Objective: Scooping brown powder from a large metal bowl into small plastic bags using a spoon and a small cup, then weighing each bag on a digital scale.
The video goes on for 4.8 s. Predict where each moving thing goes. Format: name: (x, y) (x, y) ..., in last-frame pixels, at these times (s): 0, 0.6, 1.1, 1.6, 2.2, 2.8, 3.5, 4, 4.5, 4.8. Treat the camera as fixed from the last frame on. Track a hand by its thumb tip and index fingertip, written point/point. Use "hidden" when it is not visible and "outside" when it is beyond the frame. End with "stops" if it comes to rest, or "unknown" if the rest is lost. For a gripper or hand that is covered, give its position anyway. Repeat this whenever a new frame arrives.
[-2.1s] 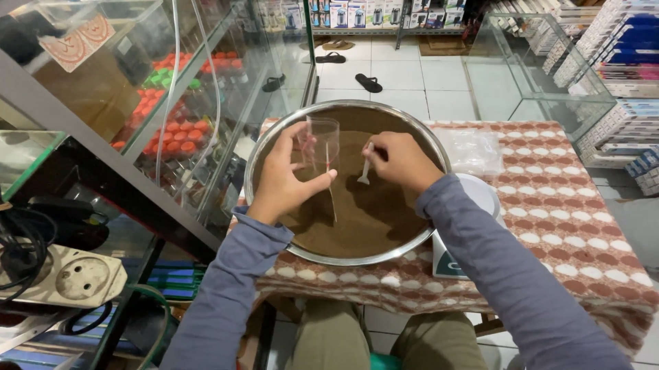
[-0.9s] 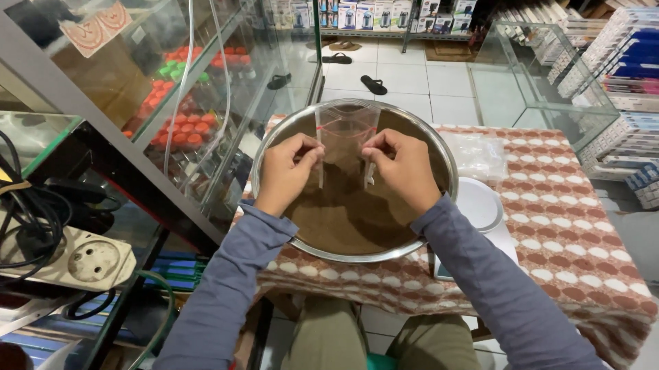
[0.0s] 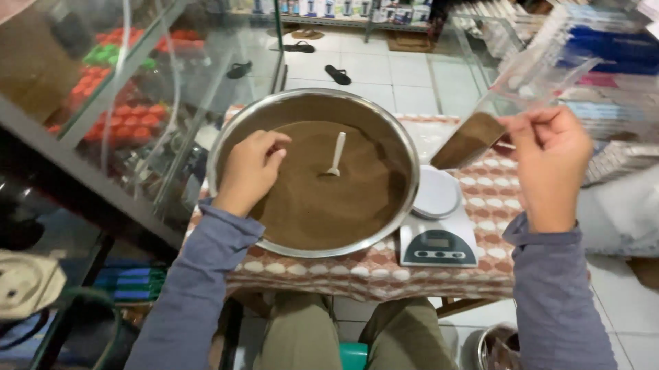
clear zip bag with brown powder: (496, 119) (452, 162) (449, 161) (450, 162) (448, 163) (448, 163) (459, 151) (338, 147) (308, 150) (300, 144)
left hand: (280, 152)/(289, 142) (289, 149)/(295, 144) (288, 152)/(293, 146) (288, 152)/(294, 147) (289, 151)/(295, 147) (289, 154)/(294, 148) (290, 151)/(295, 146) (303, 151)/(309, 131) (287, 139)/(287, 146) (278, 136)/(283, 140)
right hand: (516, 116)/(526, 120) (473, 162)/(473, 162) (469, 165)/(466, 159) (484, 169)/(481, 159) (508, 227)/(488, 232) (458, 263)/(464, 252) (483, 126)/(488, 129) (364, 129)/(364, 128) (451, 170)/(440, 168) (483, 269)/(467, 251)

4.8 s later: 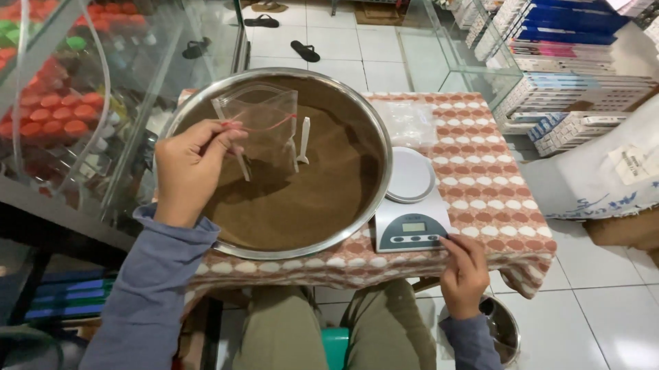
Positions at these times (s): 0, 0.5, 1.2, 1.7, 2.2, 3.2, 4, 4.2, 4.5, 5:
clear zip bag with brown powder: (263, 136) (265, 138) (263, 138) (265, 139) (266, 139) (265, 140) (271, 146) (271, 149) (325, 117) (440, 146)
left hand: (234, 129)/(240, 133) (236, 131)/(244, 135) (233, 131)/(243, 135) (235, 132)/(244, 136) (235, 131)/(244, 135) (235, 132)/(243, 136) (242, 133)/(246, 138) (243, 136)/(245, 133) (227, 125)/(236, 117) (229, 122)/(243, 125)
right hand: (459, 256)/(443, 239) (449, 246)/(433, 236) (470, 239)/(464, 236) (473, 239)/(464, 235) (473, 240)/(463, 235) (473, 240)/(463, 236) (321, 164)/(326, 140) (293, 156)/(294, 153) (357, 116)/(349, 112) (467, 141)/(472, 143)

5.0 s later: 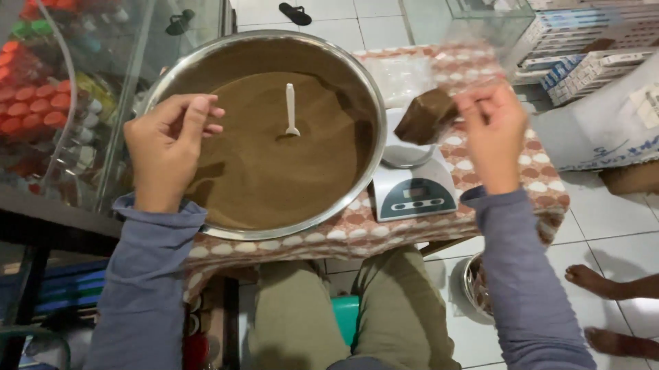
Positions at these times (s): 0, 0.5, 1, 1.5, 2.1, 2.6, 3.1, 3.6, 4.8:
clear zip bag with brown powder: (438, 103) (420, 110) (418, 110) (420, 110) (420, 110) (420, 110) (420, 110) (408, 34) (227, 118)
left hand: (197, 97)/(214, 99) (197, 96)/(216, 101) (196, 96)/(216, 102) (199, 98)/(213, 95) (199, 101)/(209, 108) (202, 99)/(216, 116) (205, 99)/(215, 112) (233, 124)/(202, 67) (246, 134)/(202, 72)
right hand: (467, 93)/(473, 96) (440, 106)/(442, 108) (434, 115)/(434, 104) (491, 120)/(485, 125) (498, 143)/(484, 147) (510, 104)/(513, 99) (448, 85)/(449, 71) outside (299, 89)/(309, 101)

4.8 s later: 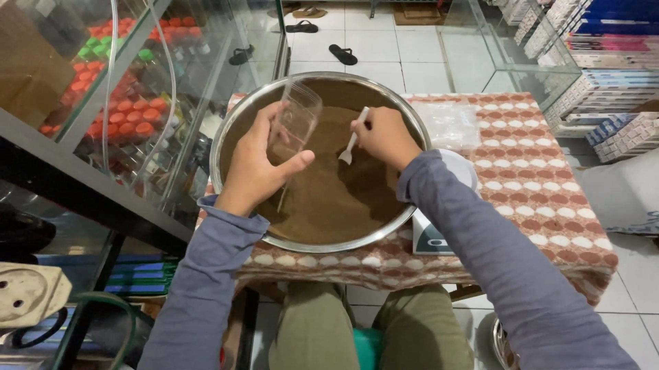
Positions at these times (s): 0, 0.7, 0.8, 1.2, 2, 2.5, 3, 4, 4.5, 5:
clear zip bag with brown powder: (290, 142) (296, 139) (297, 141) (296, 149) (290, 134) (289, 135) (295, 136) (287, 142) (283, 134) (312, 132)
white plastic spoon: (354, 137) (381, 97) (383, 85) (328, 111) (342, 144) (354, 135) (375, 64) (344, 144) (353, 146) (353, 146)
left hand: (313, 157)/(284, 103) (309, 153)/(290, 112) (310, 156)/(293, 114) (313, 160)/(298, 119) (307, 151)/(282, 109) (306, 150)/(282, 110) (308, 152)/(286, 109) (305, 146)/(278, 115) (303, 146)/(273, 117) (286, 130)/(285, 118)
right hand: (354, 123)/(362, 134) (397, 79)/(393, 86) (405, 63)/(396, 70) (338, 91)/(330, 104) (347, 132)/(347, 138) (360, 118)/(358, 131) (394, 47)/(385, 51) (343, 137)/(347, 139) (292, 174)/(304, 156) (341, 133)/(338, 131)

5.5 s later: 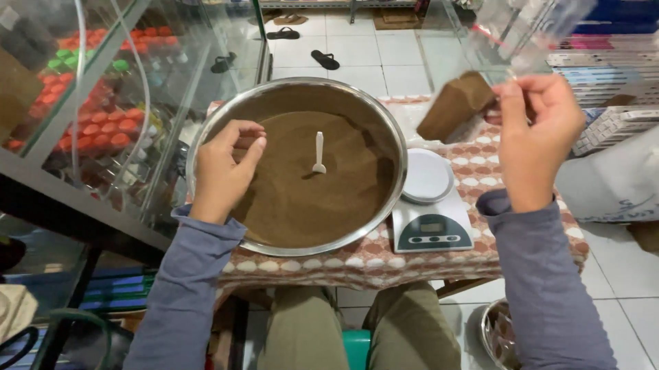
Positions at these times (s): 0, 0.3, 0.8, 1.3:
clear zip bag with brown powder: (476, 86) (447, 141) (438, 148) (439, 149)
left hand: (260, 141)/(261, 133) (263, 140)/(272, 143) (266, 139)/(272, 133) (266, 140)/(273, 134)
right hand: (511, 84)/(512, 89) (475, 141)/(475, 142) (464, 150)/(462, 151) (463, 150)/(462, 149)

